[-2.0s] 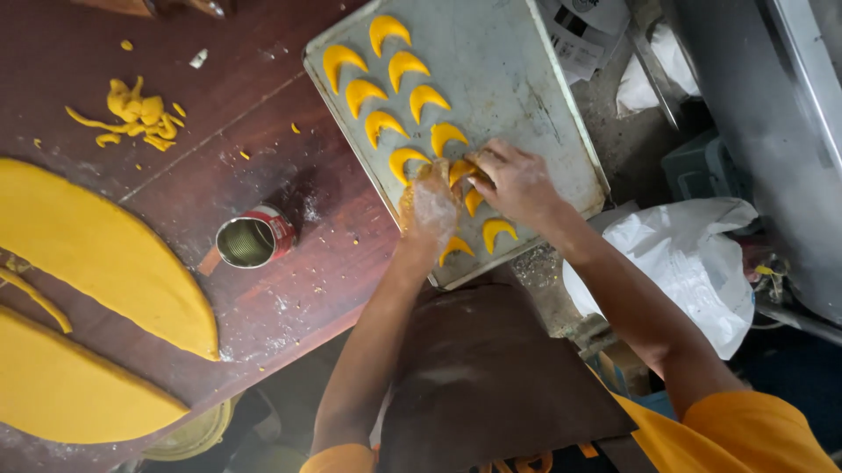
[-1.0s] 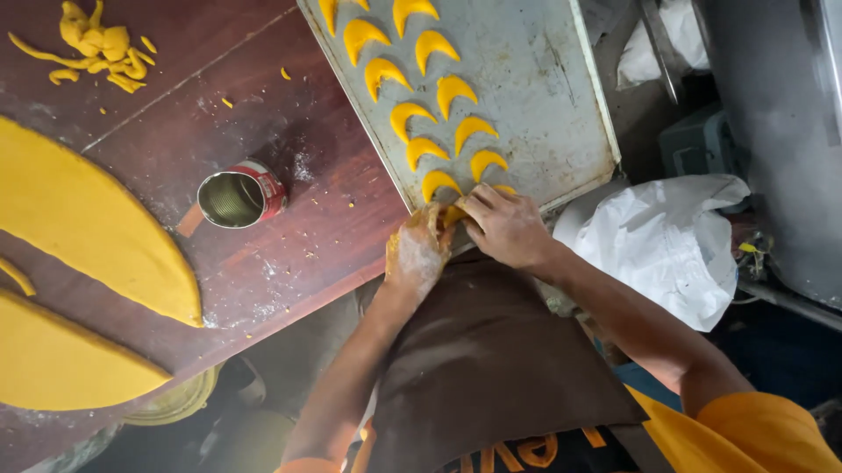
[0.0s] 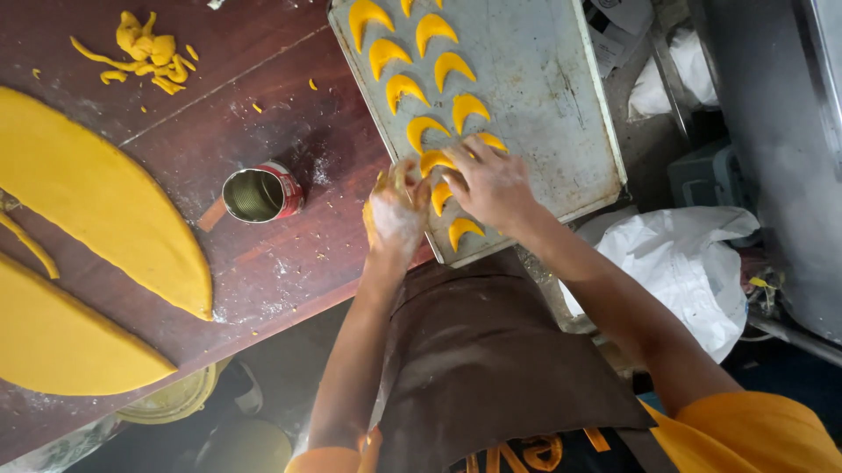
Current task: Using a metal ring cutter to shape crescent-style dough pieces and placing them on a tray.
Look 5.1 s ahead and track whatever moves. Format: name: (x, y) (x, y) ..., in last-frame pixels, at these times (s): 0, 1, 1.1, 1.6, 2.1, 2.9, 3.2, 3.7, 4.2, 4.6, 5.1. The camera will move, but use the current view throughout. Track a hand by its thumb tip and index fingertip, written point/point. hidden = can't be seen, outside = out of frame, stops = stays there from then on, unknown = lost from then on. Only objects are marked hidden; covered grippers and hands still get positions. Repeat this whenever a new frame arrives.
red tin can cutter: (262, 193) (262, 193) (262, 193) (262, 193) (262, 193) (262, 193) (262, 193) (262, 193) (262, 193) (199, 210) outside
left hand: (425, 179)/(414, 164) (417, 152)/(391, 121) (412, 169)/(390, 137) (506, 220)/(506, 197) (491, 187)/(480, 161) (432, 199)/(420, 178) (497, 196)/(474, 148) (488, 216)/(464, 171) (342, 256)/(334, 238) (171, 288)/(135, 275) (128, 221)/(93, 197)
right hand: (446, 179)/(445, 150) (521, 103)/(519, 84) (559, 125)/(560, 107) (527, 221)/(521, 194) (515, 177)/(517, 156) (511, 152)/(509, 139) (515, 151)/(512, 139) (511, 141)/(511, 127) (327, 228)/(304, 144) (242, 214)/(215, 158) (58, 231)/outside

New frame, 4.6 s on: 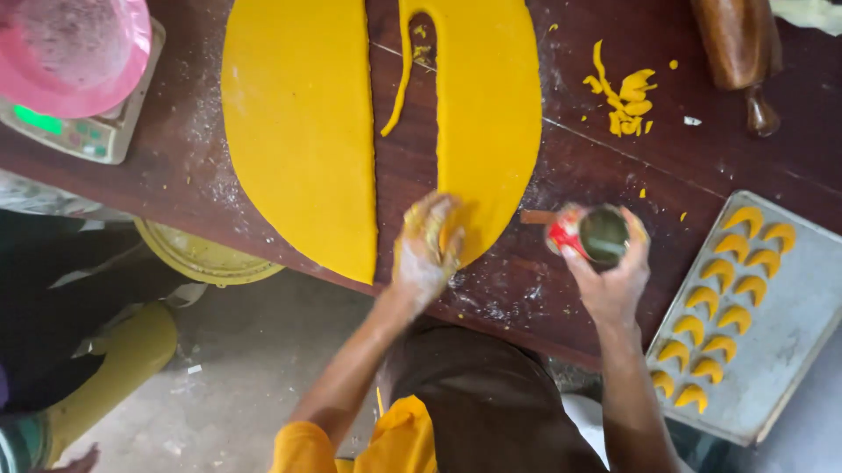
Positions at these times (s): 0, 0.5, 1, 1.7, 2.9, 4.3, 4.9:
red tin can cutter: (592, 235) (496, 103) (488, 15) (455, 16) (425, 6) (582, 268) (635, 289)
left hand: (456, 234)/(453, 203) (435, 135)/(434, 94) (443, 149)/(441, 96) (445, 117)/(437, 68) (438, 61)/(397, 5) (582, 303)/(561, 235) (599, 286)/(608, 254)
right hand: (571, 247)/(628, 213) (476, 133)/(524, 71) (472, 60)/outside (448, 59)/outside (412, 49)/outside (588, 250)/(621, 238) (655, 295)/(671, 277)

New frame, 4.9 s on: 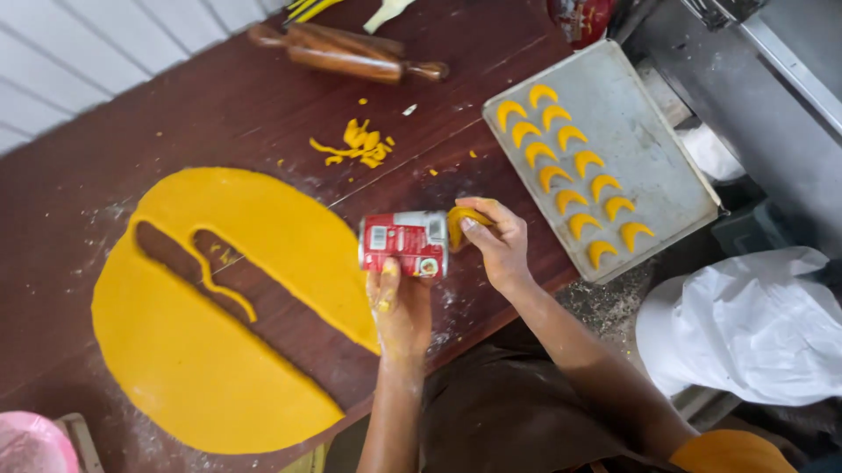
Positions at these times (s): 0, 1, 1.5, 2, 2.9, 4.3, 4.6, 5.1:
red tin can cutter: (404, 244) (527, 236) (512, 231) (501, 237) (467, 214) (211, 212) (204, 211) (199, 205)
yellow dough crescent: (463, 219) (624, 120) (615, 110) (605, 93) (605, 76) stops
left hand: (389, 262)/(390, 236) (527, 243)/(507, 231) (515, 242)/(495, 234) (509, 244)/(484, 239) (502, 217)/(449, 210) (233, 220)/(178, 220) (224, 217)/(175, 218) (221, 214)/(168, 215)
right hand: (467, 221)/(463, 202) (640, 130)/(641, 110) (614, 119)/(616, 101) (605, 105)/(603, 87) (597, 84)/(598, 71) (225, 235)/(184, 192) (218, 233)/(174, 192) (211, 231)/(170, 189)

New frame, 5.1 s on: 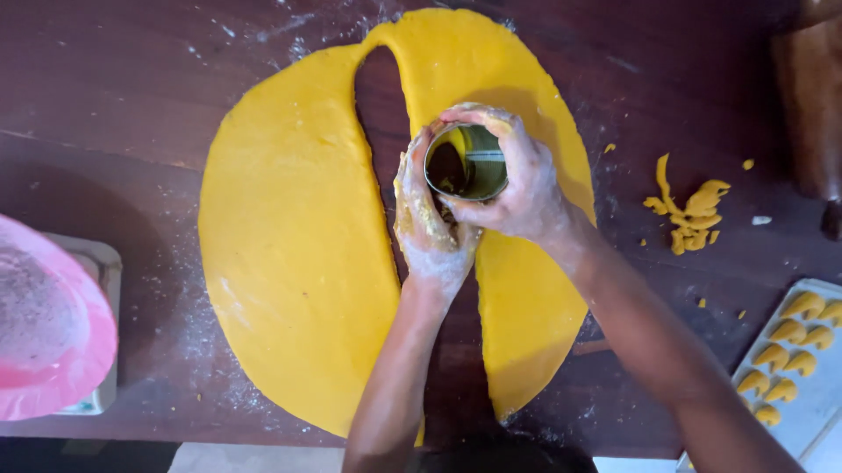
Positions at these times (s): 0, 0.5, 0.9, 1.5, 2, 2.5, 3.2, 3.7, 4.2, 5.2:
red tin can cutter: (467, 162) (478, 252) (621, 371) (743, 436) (764, 445) (733, 430) (759, 431) (728, 418) (650, 400) (494, 145)
yellow dough crescent: hidden hidden hidden (688, 362) (781, 343) (817, 332) (811, 320) (827, 312) hidden hidden
left hand: (469, 186)/(422, 144) (517, 277)/(447, 238) (638, 414)/(596, 349) (747, 465)/(722, 402) (776, 469)/(750, 414) (746, 454)/(716, 407) (776, 459)/(739, 407) (739, 440)/(707, 397) (649, 398)/(638, 398) (491, 159)/(449, 119)
right hand: (443, 197)/(462, 119) (515, 291)/(540, 205) (616, 350)/(660, 333) (722, 391)/(725, 369) (816, 365)/(814, 351) outside (836, 342)/outside outside (695, 391)/(736, 356) (468, 185)/(495, 95)

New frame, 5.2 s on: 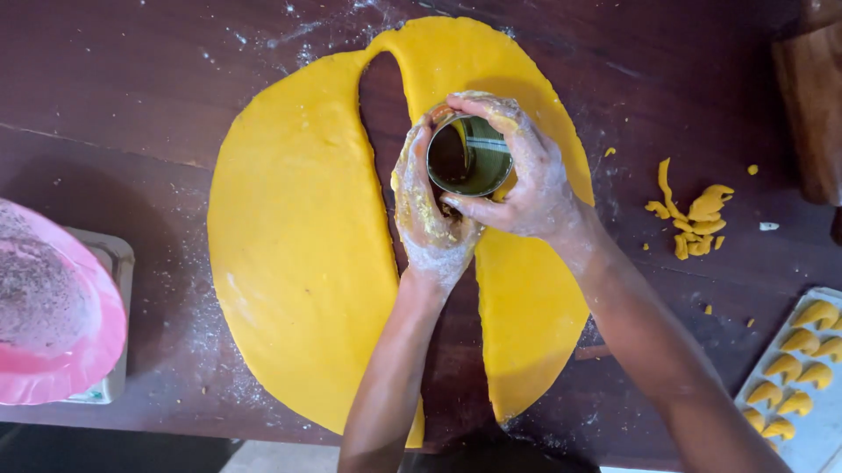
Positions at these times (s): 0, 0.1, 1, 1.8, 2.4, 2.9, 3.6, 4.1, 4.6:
red tin can cutter: (470, 156) (470, 153) (476, 281) (673, 442) (749, 468) (758, 472) (757, 466) (755, 468) outside
yellow dough crescent: hidden hidden hidden hidden (804, 432) outside outside outside outside
left hand: (470, 170)/(423, 130) (470, 168)/(422, 129) (521, 295)/(426, 276) outside/(661, 430) outside/(726, 438) outside/(736, 454) outside/(733, 444) outside/(730, 448) outside/(754, 472)
right hand: (446, 197)/(466, 106) (446, 193)/(474, 104) (542, 300)/(572, 198) (678, 414)/(708, 404) (770, 411)/(763, 392) outside (837, 380)/outside (838, 384)/outside outside

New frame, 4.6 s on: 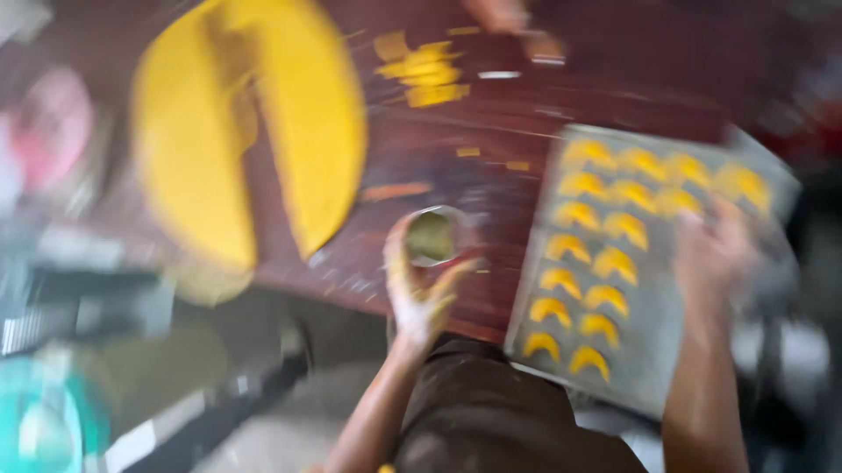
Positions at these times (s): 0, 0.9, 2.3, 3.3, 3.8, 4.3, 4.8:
red tin can cutter: (435, 236) (255, 107) (230, 44) (373, 176) (472, 238) (588, 286) (560, 278)
yellow dough crescent: hidden hidden (222, 32) (430, 177) (535, 249) (719, 289) (720, 282)
left hand: (470, 264)/(411, 217) (281, 129)/(222, 91) (254, 62)/(202, 33) (369, 200)/(346, 158) (462, 256)/(450, 211) (580, 301)/(562, 258) (556, 294)/(534, 258)
right hand: (689, 220)/(707, 204) (254, 140)/(240, 67) (231, 71)/(214, 12) (387, 172)/(408, 148) (538, 252)/(542, 240) (720, 303)/(747, 290) (713, 294)/(727, 273)

